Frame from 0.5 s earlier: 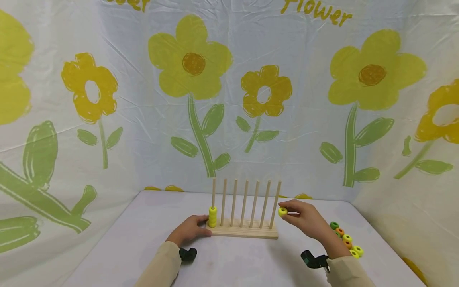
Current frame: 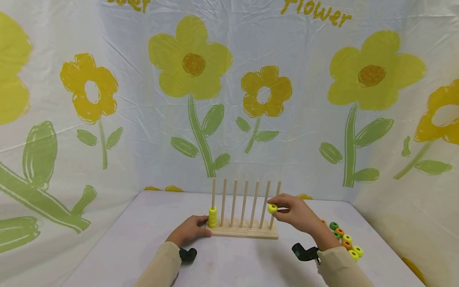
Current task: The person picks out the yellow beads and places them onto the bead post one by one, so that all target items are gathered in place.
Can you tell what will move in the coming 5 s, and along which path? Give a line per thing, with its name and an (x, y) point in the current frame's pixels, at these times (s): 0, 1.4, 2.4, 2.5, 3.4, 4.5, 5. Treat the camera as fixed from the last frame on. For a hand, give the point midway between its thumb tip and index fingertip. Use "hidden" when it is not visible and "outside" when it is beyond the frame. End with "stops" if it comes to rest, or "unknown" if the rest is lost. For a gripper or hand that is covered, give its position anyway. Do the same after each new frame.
yellow bead: (273, 208) (245, 186) (229, 177) (228, 176) (216, 175) (213, 179) (213, 206)
right hand: (271, 210) (244, 187) (228, 177) (227, 177) (215, 176) (213, 178) (215, 180)

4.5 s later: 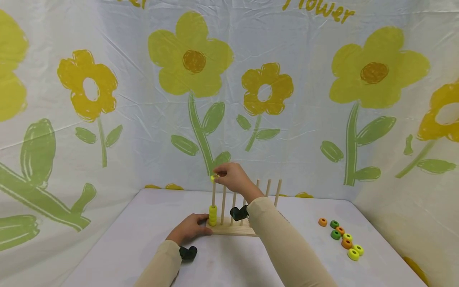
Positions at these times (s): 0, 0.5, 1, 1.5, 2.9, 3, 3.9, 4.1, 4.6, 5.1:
yellow bead: (214, 177) (213, 204) stops
right hand: (214, 176) (216, 179) (225, 181) (239, 188) (288, 210) (290, 212) (312, 225) (317, 227) (330, 236) (339, 243)

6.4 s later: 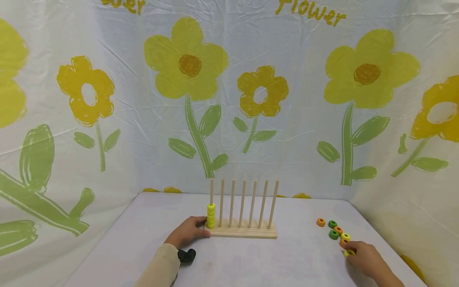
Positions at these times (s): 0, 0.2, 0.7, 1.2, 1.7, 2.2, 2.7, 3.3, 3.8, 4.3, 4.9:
yellow bead: (348, 253) (347, 253) (338, 245) (324, 237) (312, 233) (300, 228) (289, 222) (278, 215) (269, 208) (261, 202) (249, 193)
right hand: (347, 258) (346, 257) (336, 248) (320, 239) (310, 235) (298, 230) (288, 224) (277, 218) (267, 211) (259, 205) (247, 195)

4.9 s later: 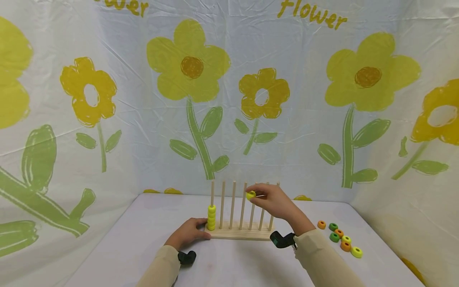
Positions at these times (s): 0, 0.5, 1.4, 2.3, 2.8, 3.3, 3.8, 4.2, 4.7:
yellow bead: (250, 195) (240, 188) (230, 182) (218, 175) (211, 175) (209, 177) (210, 200) stops
right hand: (248, 197) (238, 189) (229, 183) (218, 177) (212, 177) (211, 179) (211, 180) (213, 181) (221, 180)

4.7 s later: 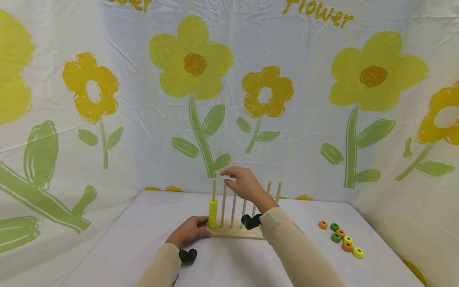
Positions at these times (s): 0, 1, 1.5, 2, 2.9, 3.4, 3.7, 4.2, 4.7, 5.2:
right hand: (223, 179) (245, 187) (262, 197) (274, 207) (292, 219) (304, 225) (311, 228) (324, 231) (335, 235) (343, 242)

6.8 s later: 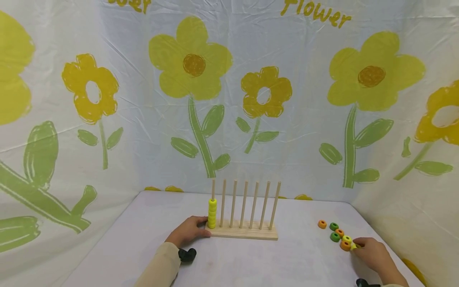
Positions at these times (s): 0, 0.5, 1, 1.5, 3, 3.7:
yellow bead: (354, 246) (346, 237) (333, 228) (321, 223) (290, 209) (277, 205)
right hand: (356, 251) (347, 241) (332, 229) (320, 225) (289, 210) (275, 207)

